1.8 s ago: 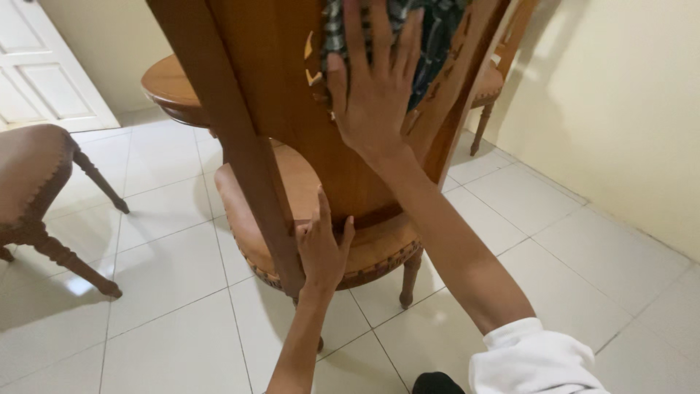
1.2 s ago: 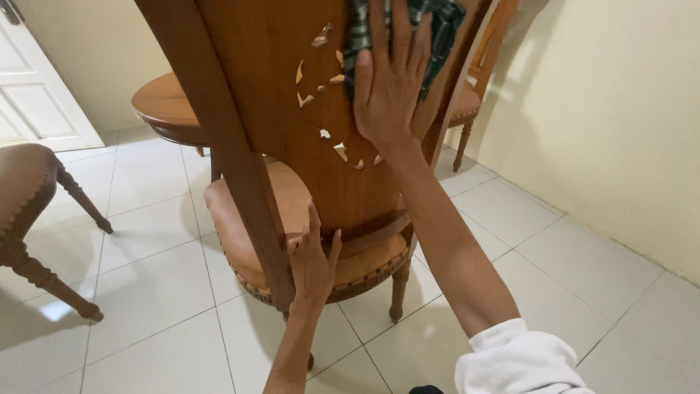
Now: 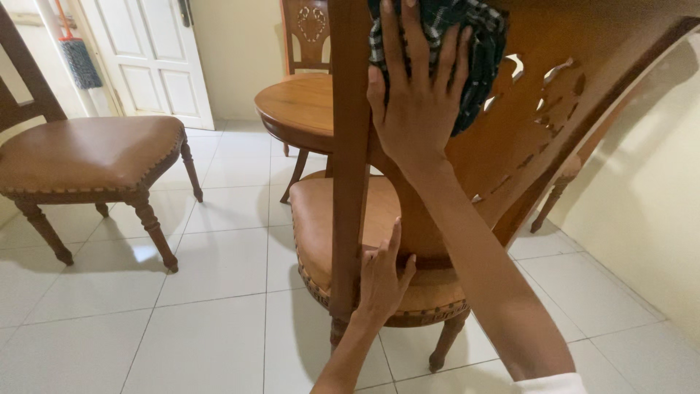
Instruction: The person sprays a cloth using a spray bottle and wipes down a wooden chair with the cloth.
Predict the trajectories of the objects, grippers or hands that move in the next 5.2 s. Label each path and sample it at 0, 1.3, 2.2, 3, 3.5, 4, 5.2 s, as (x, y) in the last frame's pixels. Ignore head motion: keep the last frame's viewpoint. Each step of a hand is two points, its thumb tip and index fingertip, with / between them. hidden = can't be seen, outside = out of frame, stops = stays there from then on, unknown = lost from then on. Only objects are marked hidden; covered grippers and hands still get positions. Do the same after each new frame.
dark green plaid cloth: (443, 55) (510, 176) (557, 175) (620, 97) (621, 92) (621, 87) (623, 79)
left hand: (413, 257)/(395, 220) (416, 261)/(403, 234) (460, 240)/(410, 197) (453, 237)/(402, 195) (450, 239)/(401, 197) (450, 240)/(404, 197) (447, 238)/(398, 196)
right hand: (384, 65)/(390, 10) (470, 181)/(504, 152) (550, 168)/(584, 148) (620, 70)/(662, 44) (615, 78)/(663, 49) (621, 65)/(678, 34) (625, 61)/(673, 28)

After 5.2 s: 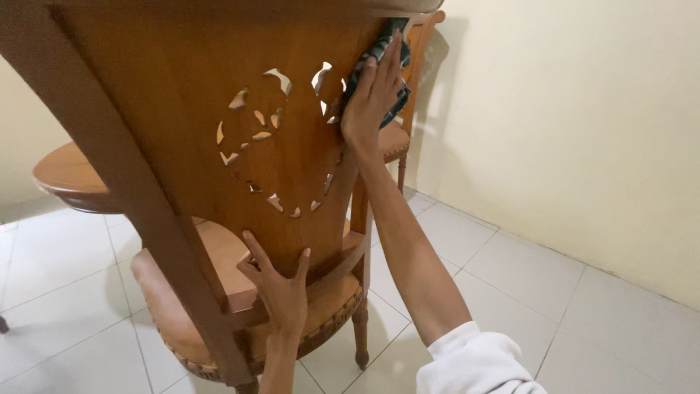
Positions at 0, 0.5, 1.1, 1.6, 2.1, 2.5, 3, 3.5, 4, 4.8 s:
dark green plaid cloth: (381, 77) (362, 85) (227, 104) (260, 194) (279, 217) (299, 149) (344, 118) (307, 195) (303, 107) (364, 101)
left hand: (307, 253)/(241, 233) (306, 253)/(242, 234) (292, 260)/(245, 236) (248, 270)/(245, 244) (245, 272)/(252, 246) (244, 270)/(250, 242) (250, 269)/(251, 244) (262, 258)/(256, 239) (264, 255)/(254, 245) (263, 260)/(255, 247)
right hand: (374, 63)/(396, 32) (339, 73)/(368, 38) (182, 125)/(171, 73) (221, 220)/(210, 187) (242, 242)/(233, 211) (257, 174)/(254, 134) (304, 116)/(323, 86) (269, 216)/(268, 185) (256, 136)/(253, 89) (339, 93)/(356, 66)

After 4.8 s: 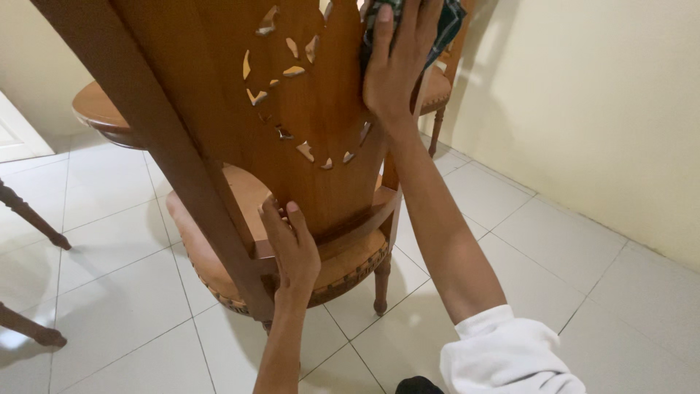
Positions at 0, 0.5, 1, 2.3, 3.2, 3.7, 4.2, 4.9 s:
dark green plaid cloth: (416, 27) (428, 80) (386, 152) (373, 193) (324, 162) (337, 208) (386, 185) (396, 201)
left hand: (291, 203)/(283, 190) (304, 206)/(283, 190) (309, 213)/(283, 187) (278, 220)/(293, 198) (250, 227)/(287, 201) (248, 229)/(292, 208) (297, 226)/(291, 199) (355, 260)/(356, 237)
right hand: (387, 16)/outside (405, 70)/(428, 39) (372, 159)/(397, 129) (341, 206)/(358, 175) (272, 188)/(275, 154) (300, 232)/(306, 202) (381, 184)/(404, 164) (381, 200)/(377, 191)

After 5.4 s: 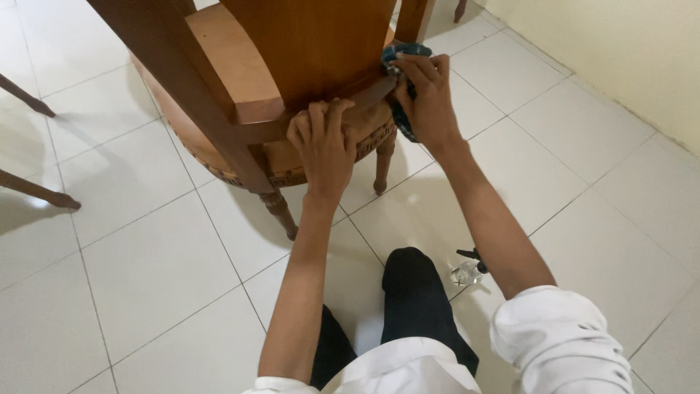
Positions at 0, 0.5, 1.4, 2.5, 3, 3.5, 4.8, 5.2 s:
dark green plaid cloth: (407, 82) (406, 72) (414, 58) (312, 126) (288, 127) (300, 124) (330, 117) (283, 125)
left hand: (347, 128)/(348, 105) (349, 129)/(350, 108) (345, 126)/(351, 107) (270, 165)/(265, 141) (243, 164)/(223, 146) (251, 174)/(232, 148) (266, 165)/(241, 134) (233, 170)/(217, 140)
right hand: (401, 80)/(396, 61) (400, 69)/(391, 53) (394, 51)/(387, 39) (303, 125)/(296, 112) (224, 119)/(226, 92) (273, 147)/(245, 116) (305, 132)/(301, 113) (237, 160)/(231, 135)

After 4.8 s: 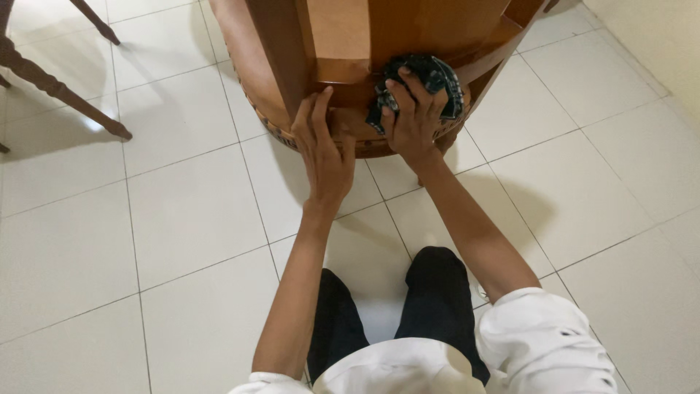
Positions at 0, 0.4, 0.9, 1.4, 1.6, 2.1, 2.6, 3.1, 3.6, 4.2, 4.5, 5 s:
dark green plaid cloth: (418, 92) (368, 90) (391, 91) (438, 87) (449, 81) (494, 62) (494, 62) (406, 96) (369, 98) (386, 92) (388, 97) (375, 92)
left hand: (343, 128)/(330, 91) (315, 126)/(303, 92) (345, 120)/(338, 86) (374, 107)/(365, 69) (390, 101)/(384, 63) (389, 103)/(386, 75) (394, 103)/(389, 67) (381, 103)/(372, 63) (306, 109)/(301, 81) (330, 116)/(332, 93) (317, 116)/(316, 90) (313, 113)/(315, 94)
right hand: (386, 102)/(389, 81) (313, 117)/(314, 89) (336, 113)/(344, 88) (409, 97)/(416, 84) (429, 88)/(440, 73) (496, 68)/(503, 45) (496, 67)/(505, 43) (344, 94)/(373, 80) (321, 107)/(327, 86) (352, 105)/(359, 83) (348, 97)/(349, 72) (336, 101)/(336, 85)

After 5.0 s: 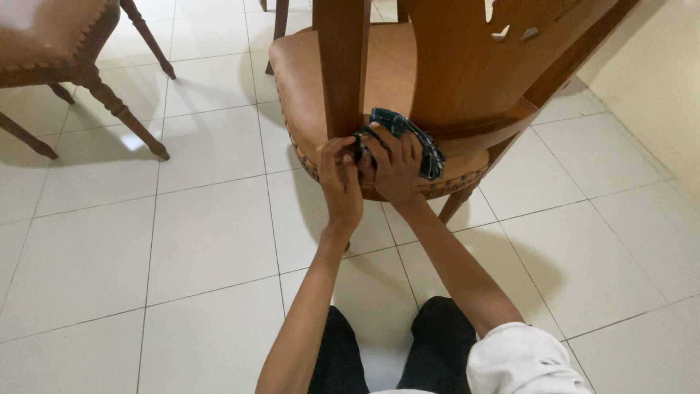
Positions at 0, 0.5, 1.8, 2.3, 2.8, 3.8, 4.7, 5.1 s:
dark green plaid cloth: (402, 142) (445, 147) (482, 175) (443, 202) (399, 193) (375, 209) (357, 195) (369, 201)
left hand: (347, 155)/(351, 139) (395, 167)/(405, 136) (434, 161)/(420, 124) (440, 180)/(408, 134) (374, 165)/(360, 146) (357, 181)/(335, 133) (336, 184)/(325, 143) (366, 187)/(334, 150)
right hand: (367, 147)/(370, 133) (423, 149)/(431, 137) (507, 161)/(489, 146) (484, 163)/(450, 133) (421, 203)/(438, 167) (407, 211)/(406, 175) (383, 191)/(380, 178) (403, 183)/(398, 170)

